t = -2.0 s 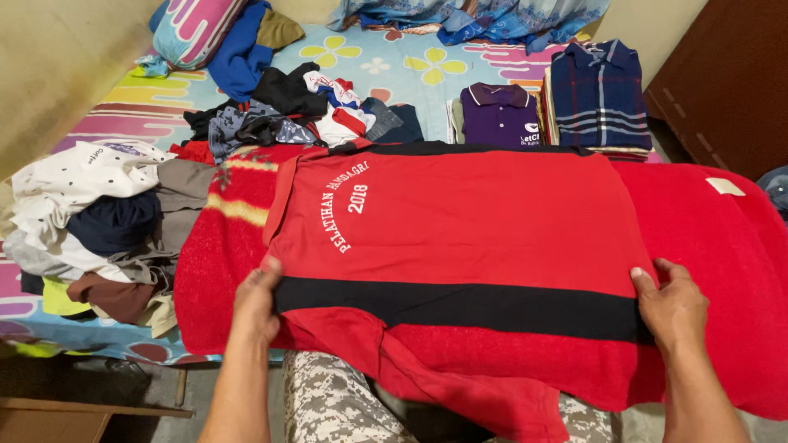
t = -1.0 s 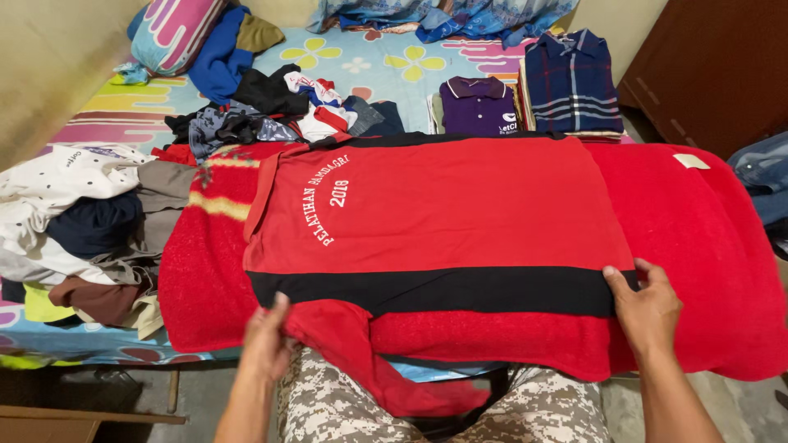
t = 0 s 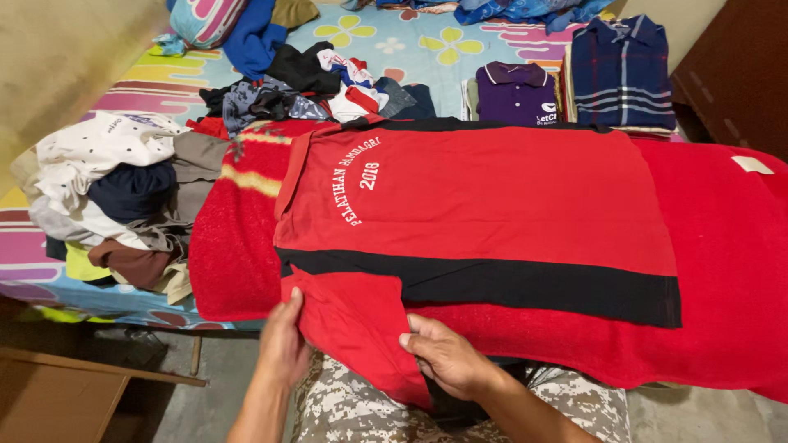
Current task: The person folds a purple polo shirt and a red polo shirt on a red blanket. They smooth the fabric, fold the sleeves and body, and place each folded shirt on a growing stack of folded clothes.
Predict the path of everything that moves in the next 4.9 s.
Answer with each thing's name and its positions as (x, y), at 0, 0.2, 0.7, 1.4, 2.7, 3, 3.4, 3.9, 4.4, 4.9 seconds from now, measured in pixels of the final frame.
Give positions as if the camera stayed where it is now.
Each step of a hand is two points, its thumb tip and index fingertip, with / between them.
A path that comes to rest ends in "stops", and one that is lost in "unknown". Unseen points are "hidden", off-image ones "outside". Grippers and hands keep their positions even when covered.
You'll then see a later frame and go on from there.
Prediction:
red polo shirt with black side panels: (470, 217) (473, 222) (474, 218) (477, 188) (462, 181) (462, 180) (464, 181) (466, 172) (473, 174) (485, 177)
left hand: (296, 293)/(319, 281) (371, 365)/(377, 340) (319, 316)/(325, 306) (301, 175)/(317, 166) (306, 206)/(307, 215) (305, 216)/(292, 203) (373, 234)/(344, 223) (303, 97)/(305, 82) (309, 198)/(305, 194) (308, 192)/(304, 208)
right hand: (406, 341)/(386, 330) (404, 347)/(400, 352) (666, 325)/(654, 330) (706, 250)/(694, 252) (629, 202)/(643, 191) (635, 212)/(645, 195) (616, 199)/(642, 181) (633, 170)/(653, 167) (638, 220)/(638, 221) (661, 217)/(655, 209)

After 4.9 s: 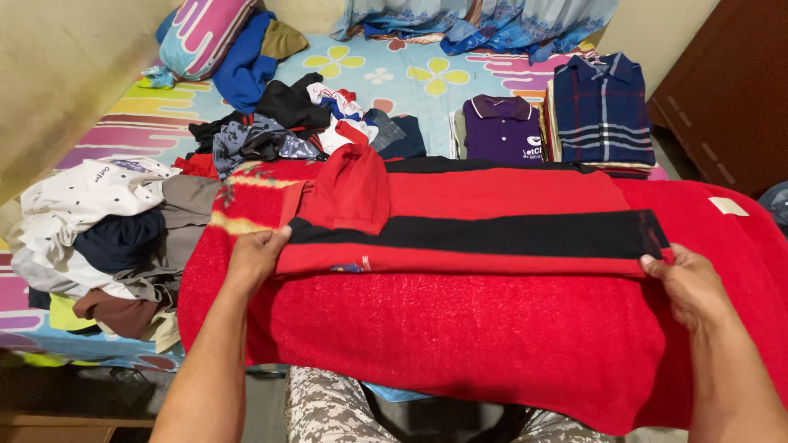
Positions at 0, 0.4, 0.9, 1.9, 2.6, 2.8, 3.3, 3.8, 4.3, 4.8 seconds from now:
red polo shirt with black side panels: (468, 217) (467, 220) (456, 220) (458, 227) (450, 226) (451, 223) (452, 226) (452, 222) (456, 217) (461, 214)
left hand: (288, 233)/(284, 249) (301, 257)/(292, 257) (361, 281)/(353, 260) (476, 293)/(478, 263) (473, 266)/(476, 240) (503, 277)/(509, 252) (461, 269)/(453, 236) (376, 273)/(373, 269) (344, 283)/(342, 262) (342, 281)/(339, 258)
right hand: (642, 256)/(636, 247) (644, 261)/(642, 249) (635, 262)/(634, 256) (539, 290)/(542, 257) (636, 230)/(635, 210) (542, 247)/(556, 210) (605, 283)/(638, 259) (463, 258)/(460, 245) (325, 231)/(304, 218) (314, 218)/(307, 213)

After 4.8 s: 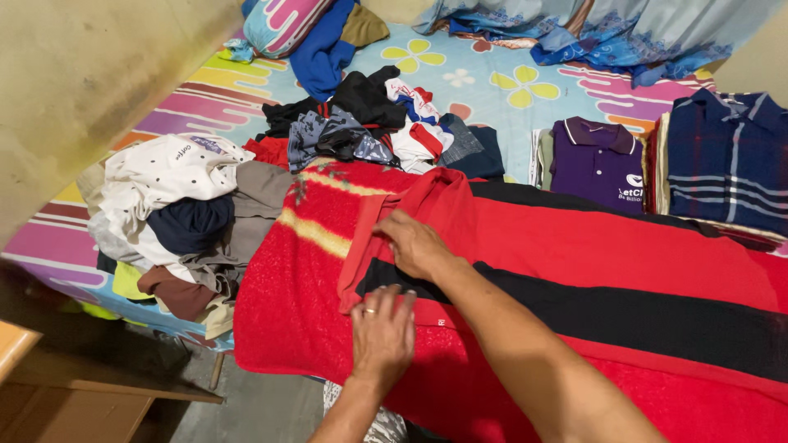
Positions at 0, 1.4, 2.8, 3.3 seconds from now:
red polo shirt with black side panels: (560, 273) (547, 267) (549, 284) (535, 283)
left hand: (410, 318)/(410, 292) (442, 273)/(435, 259) (404, 282)/(390, 286) (399, 298)/(387, 279)
right hand: (390, 243)/(382, 235) (567, 138)/(567, 139) (745, 330)/(737, 313) (734, 351)/(743, 315)

